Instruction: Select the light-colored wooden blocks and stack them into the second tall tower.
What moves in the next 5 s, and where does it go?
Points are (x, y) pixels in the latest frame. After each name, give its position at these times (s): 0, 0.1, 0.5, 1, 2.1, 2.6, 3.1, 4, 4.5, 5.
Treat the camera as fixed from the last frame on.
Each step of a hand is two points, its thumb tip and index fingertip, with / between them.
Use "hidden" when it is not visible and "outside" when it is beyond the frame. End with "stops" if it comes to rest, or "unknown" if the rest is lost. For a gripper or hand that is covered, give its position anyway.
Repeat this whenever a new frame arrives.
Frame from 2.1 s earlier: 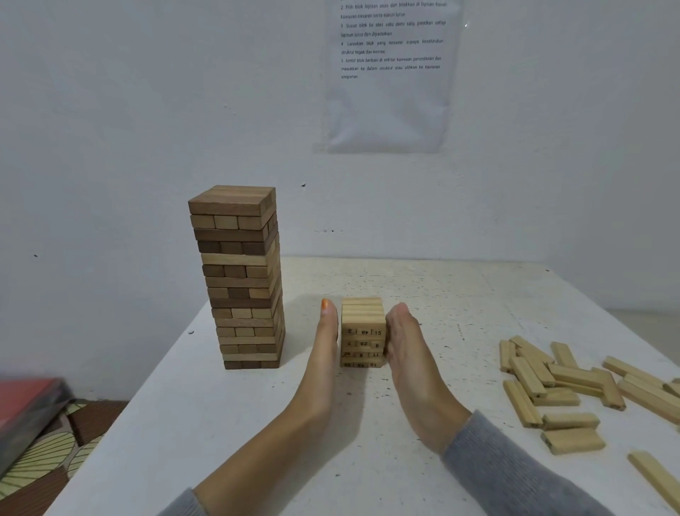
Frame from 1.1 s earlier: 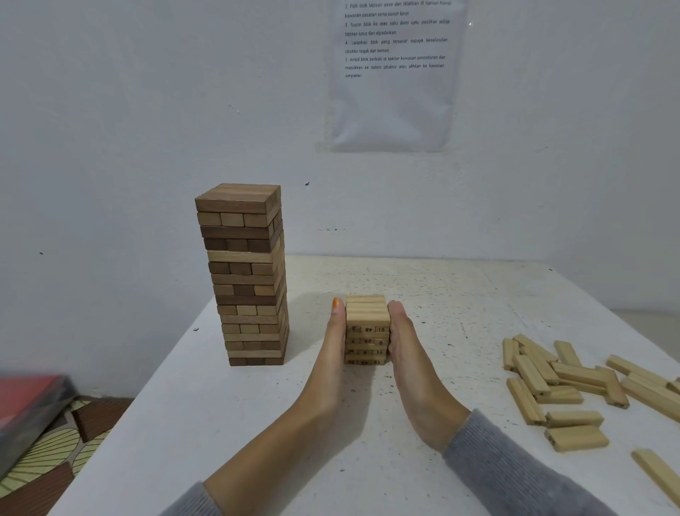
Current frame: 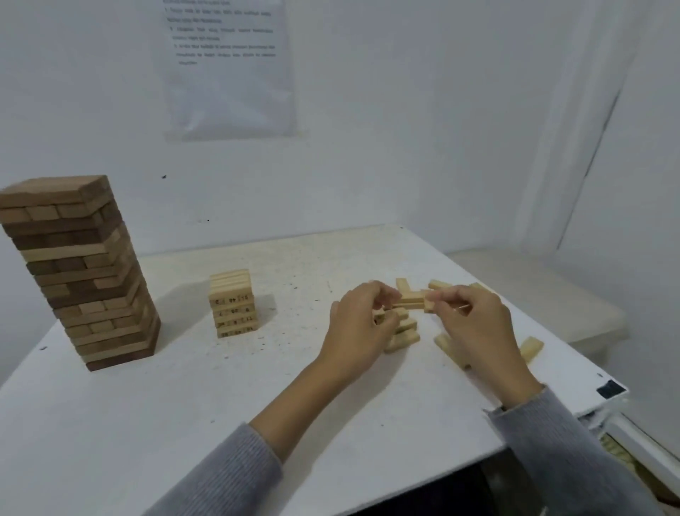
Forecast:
light wooden block: (404, 326) (404, 326) (414, 316) hidden (335, 292) (274, 351) (274, 357) (282, 354) stops
light wooden block: (450, 350) (450, 350) (443, 341) hidden (377, 280) (308, 327) (319, 343) (310, 348) stops
light wooden block: (441, 285) (441, 285) (441, 285) (441, 285) (360, 284) (296, 349) (300, 349) (296, 351) stops
left hand: (396, 309)/(402, 297) (410, 317)/(407, 305) (408, 308)/(419, 304) (420, 272)/(433, 264) (332, 282)/(338, 268) (273, 339)/(280, 325) (280, 366)/(285, 326) (293, 370)/(285, 322) stops
right hand: (435, 299)/(423, 297) (446, 317)/(444, 316) (436, 332)/(445, 336) (471, 280)/(460, 279) (346, 276)/(344, 266) (277, 337)/(279, 328) (309, 328)/(301, 320) (305, 368)/(287, 318) (301, 372)/(285, 313) (301, 376)/(284, 309)

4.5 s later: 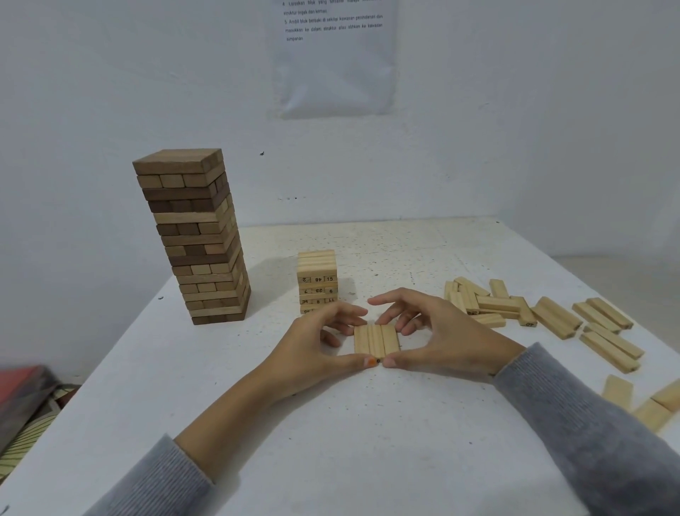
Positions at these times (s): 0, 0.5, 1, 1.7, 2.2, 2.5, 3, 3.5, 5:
light wooden block: (361, 342) (361, 343) (360, 344) (313, 245) (302, 249) (304, 255) stops
light wooden block: (390, 340) (390, 342) (389, 343) (344, 242) (328, 247) (329, 252) stops
light wooden block: (376, 342) (376, 343) (374, 344) (328, 244) (315, 248) (317, 254) stops
left hand: (377, 362)/(368, 313) (375, 364)/(368, 310) (375, 368)/(370, 315) (321, 259)/(326, 229) (309, 262)/(312, 240) (310, 266)/(314, 244) (312, 263)/(314, 240) (279, 237)/(280, 223) (298, 240)/(321, 246)
right hand: (380, 363)/(369, 300) (380, 368)/(369, 296) (381, 368)/(368, 307) (333, 263)/(324, 231) (317, 263)/(313, 226) (318, 266)/(312, 232) (318, 260)/(312, 236) (341, 240)/(337, 238) (335, 246)/(309, 253)

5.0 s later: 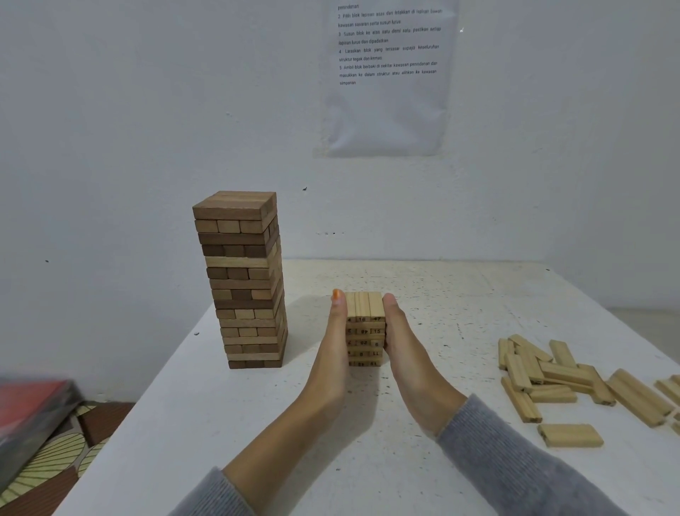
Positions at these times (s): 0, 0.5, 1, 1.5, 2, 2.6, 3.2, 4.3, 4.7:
light wooden block: (571, 435) (571, 435) (571, 435) (608, 455) hidden hidden (597, 378) (405, 400) (401, 405)
light wooden block: hidden hidden hidden outside outside outside outside (469, 385) (467, 382)
light wooden block: outside outside outside outside outside outside (657, 378) (430, 409) (429, 408)
left hand: (350, 292)/(377, 302) (369, 288)/(365, 251) (556, 370)/(573, 344) (616, 447)/(617, 431) (636, 395)/(663, 404) outside (605, 373)/(615, 361) (408, 390)/(414, 370) (386, 382)/(408, 371)
right hand: (386, 297)/(354, 299) (412, 275)/(398, 258) (609, 368)/(588, 349) outside outside outside (640, 372)/(649, 381) (415, 397)/(421, 372) (450, 364)/(436, 362)

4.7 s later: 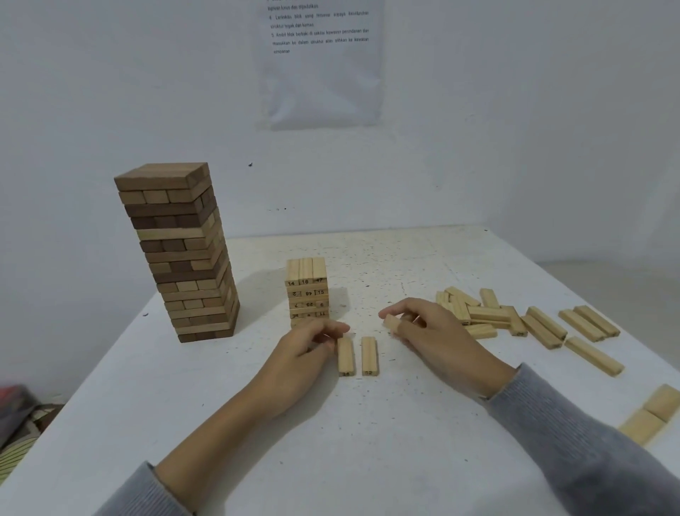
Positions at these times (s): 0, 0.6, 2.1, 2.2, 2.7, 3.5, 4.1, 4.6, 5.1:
light wooden block: (345, 356) (363, 363) (375, 361) (374, 361) (374, 361) (375, 361) (363, 319) (308, 253) (306, 269)
light wooden block: (394, 325) (380, 344) (371, 339) (372, 339) (370, 340) (371, 341) (365, 294) (308, 234) (304, 253)
light wooden block: (370, 355) (372, 354) (372, 348) (373, 348) (372, 349) (372, 350) (364, 306) (308, 243) (305, 261)
left hand: (330, 338)/(350, 325) (360, 362)/(359, 331) (359, 367)/(358, 328) (360, 366)/(359, 329) (365, 370)/(355, 326) (361, 369)/(357, 325) (345, 318)/(349, 274) (283, 255)/(289, 228) (284, 272)/(285, 246)
right hand: (387, 315)/(375, 315) (363, 377)/(359, 313) unknown

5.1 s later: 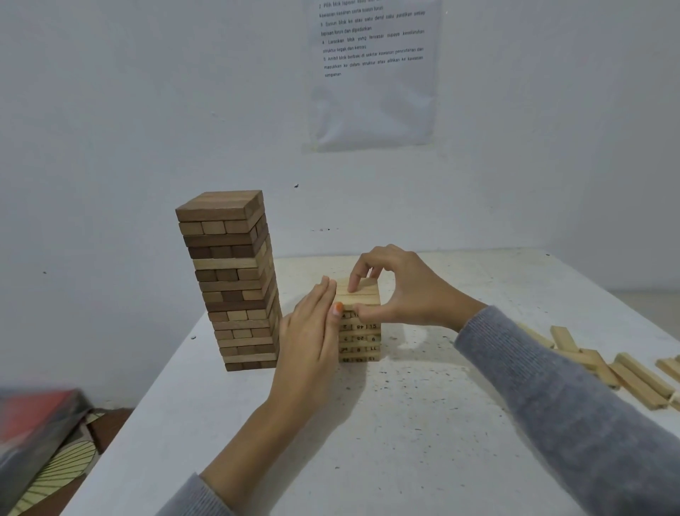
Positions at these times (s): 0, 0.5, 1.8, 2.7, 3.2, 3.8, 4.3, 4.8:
left hand: (336, 305)/(336, 275) (337, 301)/(335, 277) (331, 286)/(364, 295) (319, 287)/(339, 273) (318, 290)/(344, 279) (325, 291)/(364, 288) (318, 293)/(341, 284) (338, 301)/(379, 311)
right hand: (345, 314)/(351, 291) (349, 311)/(348, 290) (383, 287)/(348, 289) (390, 296)/(385, 272) (367, 353)/(366, 296) (366, 350)/(364, 297) (406, 291)/(401, 291) (392, 300)/(367, 309)

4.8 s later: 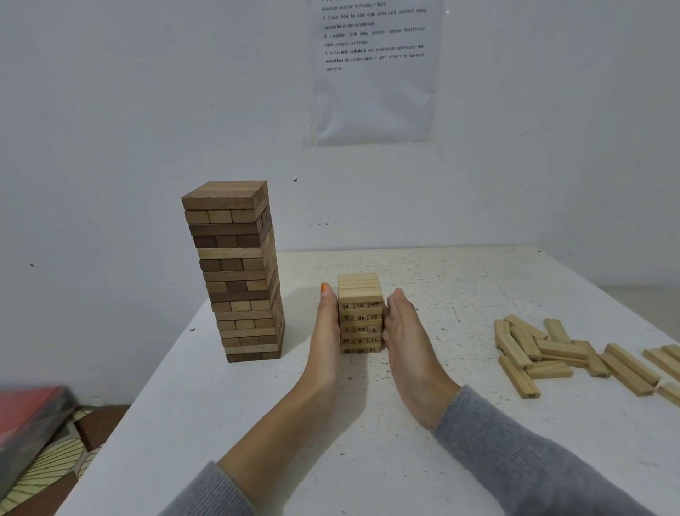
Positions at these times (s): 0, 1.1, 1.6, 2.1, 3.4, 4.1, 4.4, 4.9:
light wooden block: (633, 364) (633, 364) (633, 364) (633, 364) (633, 364) (645, 373) (654, 346) (562, 362)
light wooden block: (669, 393) (669, 393) (669, 393) (669, 393) (669, 393) (669, 393) (669, 393) (667, 379)
left hand: (342, 291)/(383, 301) (341, 294)/(388, 307) (340, 291)/(388, 298) (344, 291)/(389, 295) (639, 386)/(664, 373) (641, 355)/(657, 355) (651, 338)/(662, 345) (629, 346)/(634, 373)
right hand: (395, 291)/(371, 299) (392, 300)/(354, 304) (387, 300)/(360, 295) (386, 297)/(352, 296) outside outside outside outside

